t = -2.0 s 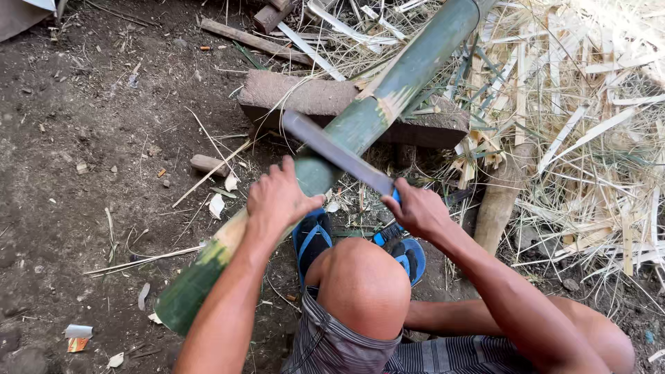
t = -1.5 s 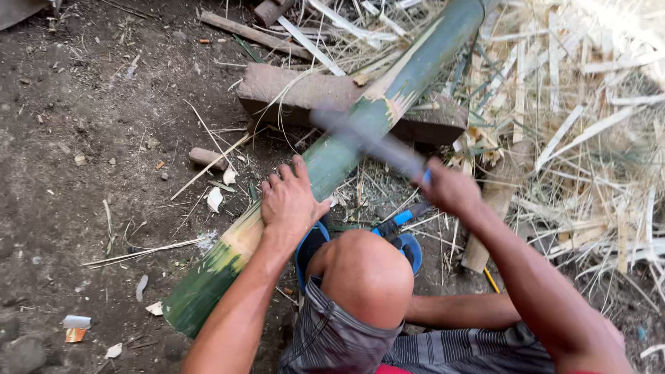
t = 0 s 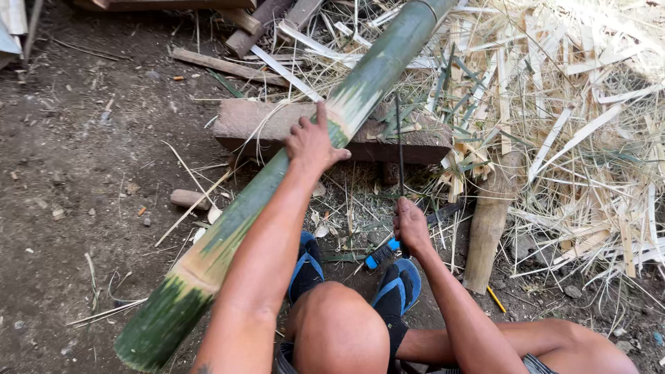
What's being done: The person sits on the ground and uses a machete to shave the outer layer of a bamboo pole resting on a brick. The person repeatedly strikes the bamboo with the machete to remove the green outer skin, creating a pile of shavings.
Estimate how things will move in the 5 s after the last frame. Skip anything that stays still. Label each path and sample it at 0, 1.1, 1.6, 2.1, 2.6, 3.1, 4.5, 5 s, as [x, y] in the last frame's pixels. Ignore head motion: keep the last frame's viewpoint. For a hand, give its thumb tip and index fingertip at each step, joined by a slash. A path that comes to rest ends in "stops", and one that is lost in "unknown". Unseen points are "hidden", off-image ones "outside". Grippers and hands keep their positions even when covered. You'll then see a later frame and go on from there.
green bamboo pole: [327, 130] [305, 195] [314, 178] [282, 202] [279, 203] [272, 202] [282, 205] [279, 205]
machete with blue handle: [400, 161] [395, 177] [395, 175] [375, 169] [319, 199] [324, 178] [336, 168] [358, 159]
left hand: [351, 158]/[317, 102] [261, 296]/[239, 222] [318, 221]/[288, 161] [282, 256]/[240, 207] [278, 248]/[235, 202] [273, 246]/[235, 207] [274, 255]/[246, 206] [276, 252]/[249, 207]
right hand: [403, 200]/[398, 215] [402, 193]/[392, 213] [399, 193]/[391, 211] [380, 209]/[389, 209] [363, 212]/[378, 206] [351, 220]/[368, 212] [356, 212]/[375, 203] [375, 191]/[392, 190]

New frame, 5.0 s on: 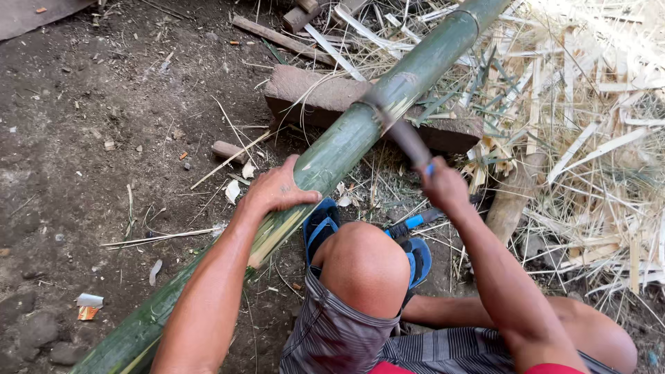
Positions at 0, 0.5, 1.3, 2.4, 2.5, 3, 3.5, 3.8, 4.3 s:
green bamboo pole: [327, 161] [335, 147] [332, 156] [342, 140] [331, 150] [334, 148] [335, 143] [338, 145] [340, 151]
machete with blue handle: [405, 137] [350, 172] [394, 136] [356, 166] [398, 135] [403, 122] [395, 132] [392, 130] [414, 131]
left hand: [318, 202]/[297, 159] [319, 205]/[290, 171] [322, 202]/[293, 149] [325, 189]/[291, 151] [326, 189]/[290, 151] [325, 186]/[290, 152] [325, 184]/[291, 153] [332, 190]/[294, 148] [335, 193]/[296, 150]
right hand: [416, 170]/[431, 173] [391, 188]/[406, 184] [406, 177]/[421, 180] [393, 192]/[410, 188] [417, 167]/[435, 168] [407, 160]/[419, 170] [406, 169]/[414, 175] [409, 174]/[422, 178] [427, 160]/[437, 168]

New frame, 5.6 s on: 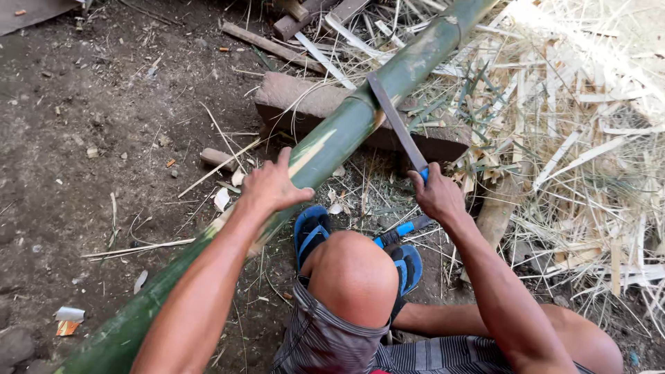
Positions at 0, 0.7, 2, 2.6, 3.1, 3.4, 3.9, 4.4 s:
green bamboo pole: [325, 149] [330, 149] [336, 148] [335, 150] [327, 163] [330, 160] [326, 146] [326, 150]
machete with blue handle: [401, 133] [423, 112] [416, 134] [396, 127] [362, 153] [372, 150] [412, 126] [380, 128]
left hand: [308, 197]/[285, 150] [316, 198]/[290, 145] [313, 195]/[288, 145] [317, 199]/[298, 158] [322, 201]/[300, 165] [321, 200]/[298, 156] [305, 200]/[287, 153] [310, 202]/[286, 146]
right hand: [409, 174]/[428, 176] [424, 147]/[435, 161] [417, 168]/[424, 179] [406, 167]/[416, 172] [399, 179]/[414, 178] [410, 180]/[425, 178] [425, 166]/[442, 171] [396, 168]/[411, 174]

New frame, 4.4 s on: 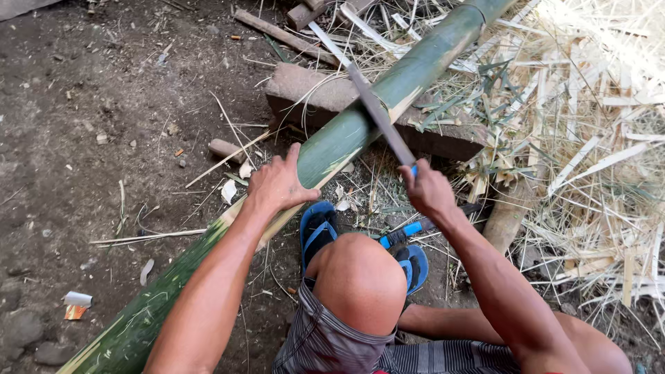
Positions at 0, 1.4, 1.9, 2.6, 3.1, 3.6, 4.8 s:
green bamboo pole: [332, 148] [335, 153] [345, 154] stops
machete with blue handle: [387, 127] [384, 139] [396, 136] [398, 133] [437, 126] [398, 131] [424, 136]
left hand: [315, 200]/[292, 143] [316, 199]/[295, 145] [325, 203]/[301, 154] [326, 198]/[309, 158] [323, 196]/[308, 160] [328, 210]/[299, 155] [317, 189]/[311, 162]
right hand: [402, 167]/[417, 173] [404, 170]/[416, 172] [411, 179]/[424, 181] [414, 162]/[430, 168] [431, 162]/[439, 175] [408, 178]/[424, 179] [433, 175]/[447, 181]

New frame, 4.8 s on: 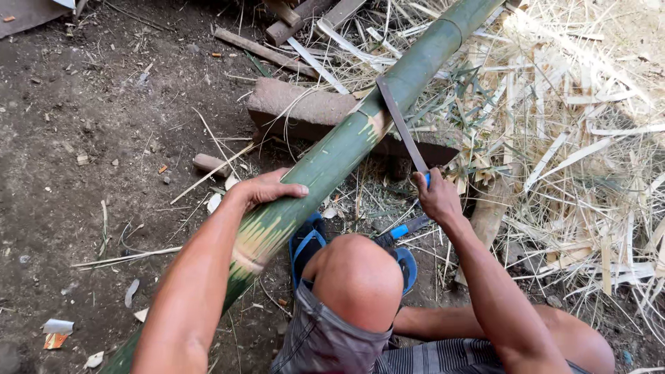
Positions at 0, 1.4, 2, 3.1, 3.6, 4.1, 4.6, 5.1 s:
green bamboo pole: [335, 156] [324, 153] [330, 157] [333, 159] [339, 151] [340, 155] [337, 157] [364, 151]
machete with blue handle: [406, 137] [375, 138] [440, 129] [394, 137] [356, 163] [433, 129] [365, 159] [414, 133]
left hand: [304, 193]/[297, 168] [309, 199]/[288, 158] [313, 203]/[290, 158] [320, 208]/[293, 156] [323, 208]/[295, 154] [324, 209]/[293, 155] [322, 210]/[295, 156] [356, 169]/[332, 129]
right hand: [417, 175]/[431, 180] [383, 188]/[397, 187] [426, 159]/[431, 173] [403, 178]/[419, 181] [391, 189]/[408, 183] [426, 161]/[434, 171] [398, 181]/[416, 177] [417, 172]/[432, 178]

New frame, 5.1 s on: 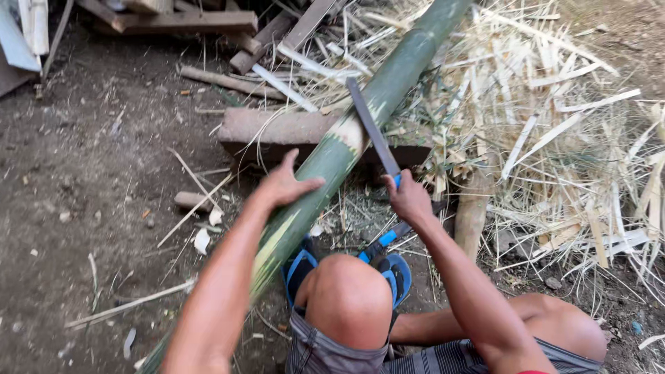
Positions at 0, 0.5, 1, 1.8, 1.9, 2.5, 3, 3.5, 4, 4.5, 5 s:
green bamboo pole: [327, 166] [345, 173] [356, 174] [265, 186] [255, 192] [251, 201] [261, 193] [263, 195] [267, 193] [267, 190] [265, 188]
machete with blue handle: [377, 140] [391, 140] [409, 135] [297, 173] [293, 166] [304, 156] [367, 96] [325, 150] [316, 135] [352, 107] [303, 151]
left hand: [321, 186]/[294, 149] [357, 160]/[343, 145] [357, 138]/[373, 162] [234, 261]/[218, 221] [231, 268]/[210, 222] [229, 284]/[197, 233] [241, 260]/[204, 215] [243, 265]/[205, 219] [241, 261]/[203, 217] stops
right hand: [386, 178]/[403, 181] [396, 178]/[412, 182] [406, 179]/[419, 184] [322, 208]/[338, 195] [317, 204]/[334, 194] [325, 193]/[331, 187] [353, 147]/[361, 145] [327, 155]/[331, 157] [324, 161]/[330, 157] [331, 153]/[338, 151] [315, 169]/[322, 169]

